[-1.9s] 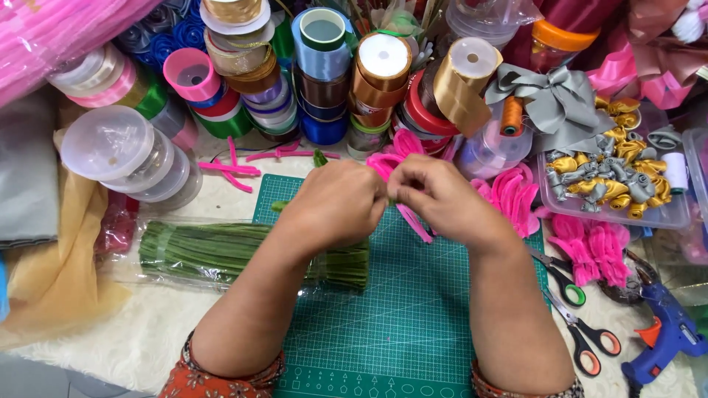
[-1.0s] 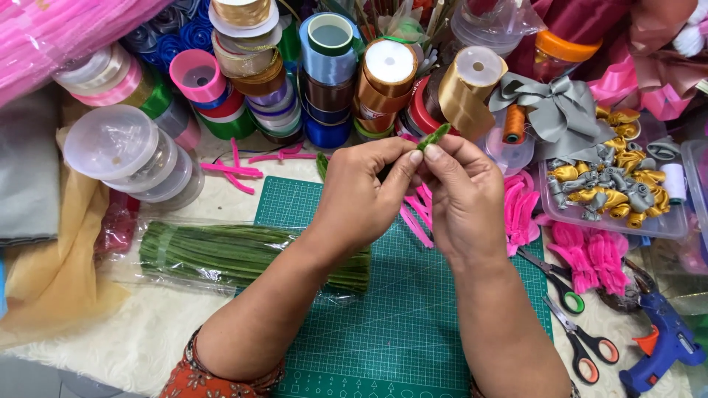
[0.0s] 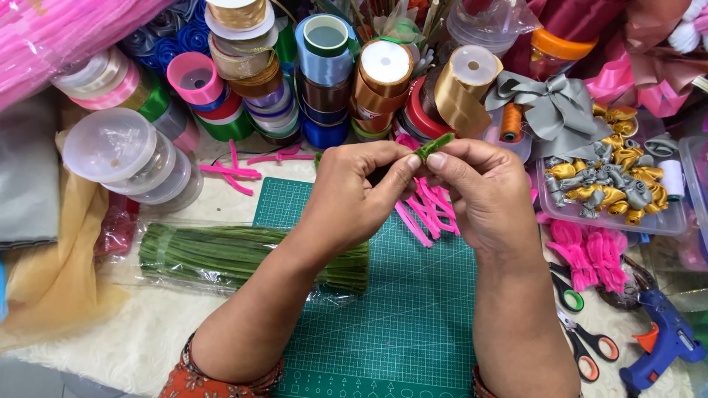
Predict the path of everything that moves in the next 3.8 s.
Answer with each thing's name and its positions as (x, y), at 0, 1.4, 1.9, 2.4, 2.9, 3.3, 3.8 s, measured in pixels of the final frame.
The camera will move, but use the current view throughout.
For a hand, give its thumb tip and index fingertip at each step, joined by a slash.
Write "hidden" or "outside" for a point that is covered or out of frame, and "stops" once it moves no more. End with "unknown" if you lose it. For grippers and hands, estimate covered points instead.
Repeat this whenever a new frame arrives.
green pipe-cleaner leaf: (426, 151) (381, 107) (432, 89) (465, 131) (468, 156) (469, 166) (471, 155)
left hand: (415, 154)/(429, 170) (364, 97)/(366, 103) (414, 138)/(419, 133) (435, 178)/(437, 182) (432, 196)/(431, 202) (433, 203)/(432, 208) (444, 182)/(447, 159)
right hand: (431, 157)/(430, 151) (431, 163)/(429, 149) (429, 142)/(429, 127) (453, 138)/(458, 149) (485, 126)/(495, 126) (496, 121)/(505, 128) (501, 112)/(507, 119)

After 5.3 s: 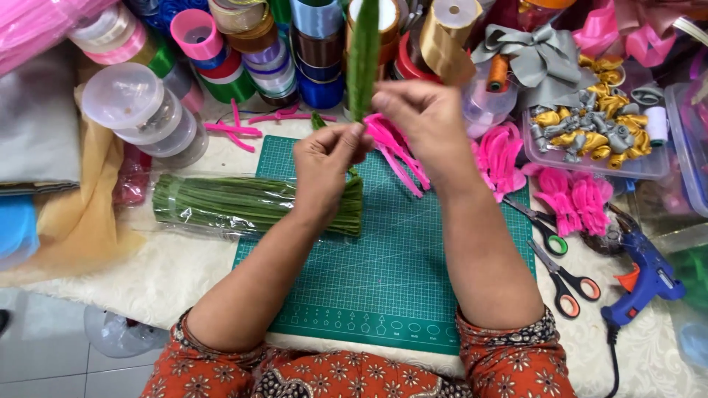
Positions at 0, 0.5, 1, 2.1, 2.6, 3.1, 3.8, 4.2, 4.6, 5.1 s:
green pipe-cleaner leaf: (363, 61) (337, 128) (328, 138) stops
left hand: (360, 123)/(368, 129) (458, 318)/(432, 299) (436, 391)/(462, 388) (330, 195)/(330, 181) (338, 200)/(337, 196) (336, 202)/(337, 201) (329, 207)/(330, 177) (334, 243)/(328, 185) (333, 240)/(327, 193) (333, 246)/(323, 191)
right hand: (367, 95)/(368, 86) (353, 153)/(356, 159) (356, 129)/(353, 118) (354, 187)/(348, 179) (355, 194)/(352, 194) (365, 196)/(363, 197) (370, 216)/(360, 214) (360, 225)/(358, 221) (363, 220)/(367, 224) (505, 253)/(500, 243)

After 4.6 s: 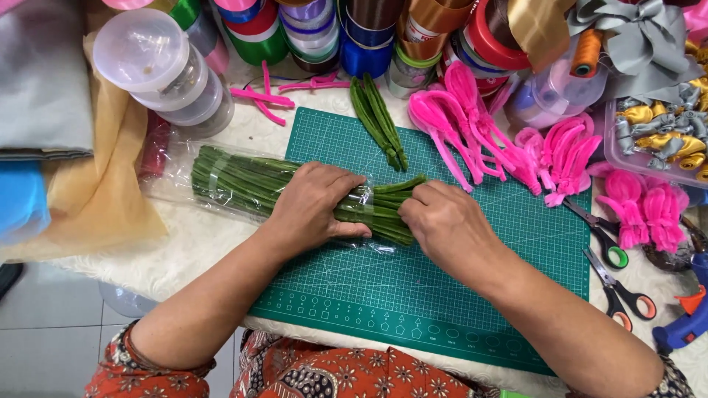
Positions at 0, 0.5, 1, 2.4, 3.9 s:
plastic pack of green pipe cleaners: (299, 196) (300, 196) (317, 211) stops
green pipe cleaner: hidden (474, 236) (695, 121) (407, 73) (456, 204)
green pipe cleaner: hidden (474, 238) (703, 125) (533, 238) (533, 238)
left hand: (368, 232)/(365, 180) (368, 239)/(361, 178) (441, 283)/(454, 219) (388, 27)/(386, 5) (496, 106)/(541, 65)
right hand: (404, 213)/(408, 217) (556, 260)/(550, 248) (687, 257)/(685, 249) (518, 210)/(521, 195) (567, 87)/(619, 16)

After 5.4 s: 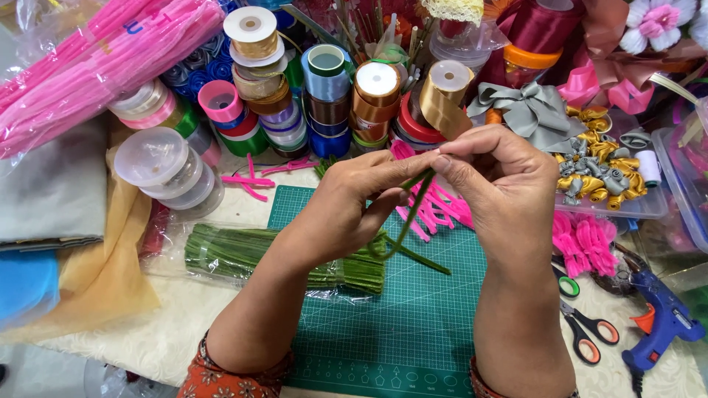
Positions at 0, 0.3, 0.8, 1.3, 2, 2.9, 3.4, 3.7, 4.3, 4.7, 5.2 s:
green pipe cleaner: (379, 254) (424, 126) (365, 120) (341, 114) (401, 151) (418, 156) (422, 158) (425, 158) (422, 160) (337, 105) (263, 145)
green pipe cleaner: (407, 253) (407, 253) (407, 253) (407, 253) (407, 253) (407, 253) (407, 253) (407, 253) (407, 253) (407, 253) (369, 219)
left hand: (405, 195)/(436, 154) (364, 136)/(373, 154) (366, 117)/(380, 115) (303, 100)/(375, 118) (412, 167)/(409, 152) (425, 175)/(402, 162) (428, 177)/(414, 151) (426, 173)/(408, 166) (433, 173)/(417, 148) (346, 120)/(356, 141) (259, 87)/(263, 105)
right hand: (434, 155)/(444, 151) (474, 135)/(493, 145) (349, 185)/(354, 193) (332, 205)/(339, 209) (417, 145)/(437, 110) (438, 143)/(443, 127) (443, 140)/(447, 130) (445, 140)/(449, 132) (453, 128)/(450, 131) (379, 167)/(377, 161) (387, 224)/(388, 228)

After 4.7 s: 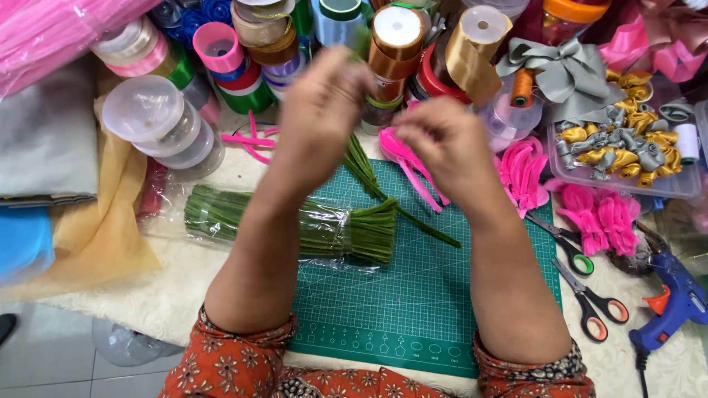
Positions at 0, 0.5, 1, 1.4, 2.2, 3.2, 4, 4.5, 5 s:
green pipe cleaner: (356, 50) (268, 96) (365, 96) (296, 73) (280, 60) (384, 127) (394, 137) (344, 105) (381, 136)
green pipe cleaner: (400, 212) (388, 186) (393, 80) (342, 65) (321, 77) (441, 190) (453, 189) (493, 104) (518, 96)
left hand: (366, 69)/(375, 96) (264, 22)/(268, 47) (420, 110)/(417, 88) (332, 43)/(351, 39) (318, 41)/(329, 17) (430, 122)/(440, 102) (432, 132)/(444, 107) (406, 108)/(408, 80) (426, 147)/(433, 107)
right hand: (395, 129)/(393, 122) (397, 192)/(398, 196) (413, 149)/(416, 150) (414, 167)/(419, 127) (344, 267)/(342, 253) (509, 99)/(521, 59) (519, 102)/(521, 87) (597, 72)/(594, 80) (644, 67)/(636, 78)

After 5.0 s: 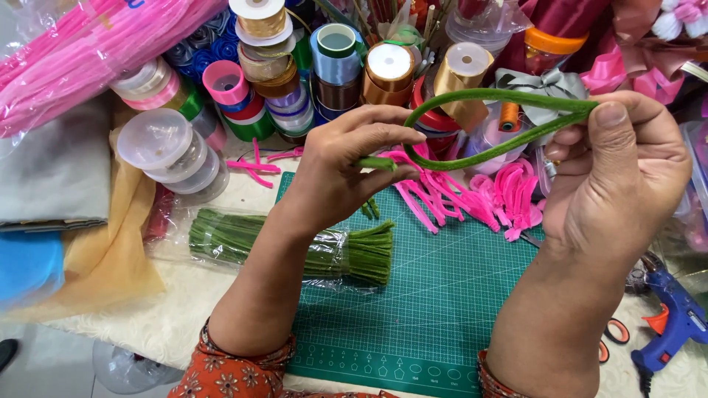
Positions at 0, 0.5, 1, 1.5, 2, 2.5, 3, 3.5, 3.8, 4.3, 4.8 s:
green pipe cleaner: (374, 164) (392, 185) (391, 193) (375, 190) (373, 186) (377, 159) (379, 154) (392, 171) (407, 180) stops
green pipe cleaner: (492, 128) (508, 132) (515, 133) (510, 129) (508, 131) (433, 170) (486, 169) (480, 177) (479, 160) (485, 164) (477, 169)
left hand: (416, 173)/(420, 137) (430, 182)/(419, 154) (425, 168)/(418, 163) (406, 158)/(407, 159) (411, 156)/(405, 151) (408, 181)/(414, 86) (397, 129)/(393, 134) (414, 140)/(406, 149) (417, 149)/(409, 159) (422, 159)/(428, 156) (416, 157)/(419, 158)
right hand: (608, 101)/(604, 110) (625, 99)/(622, 109) (636, 97)/(633, 110) (630, 99)/(624, 112) (630, 102)/(627, 110) (460, 146)/(455, 124) (493, 114)/(466, 112) (476, 135)/(441, 132) (423, 152)/(429, 146) (438, 158)/(437, 159) (437, 163)/(432, 159)

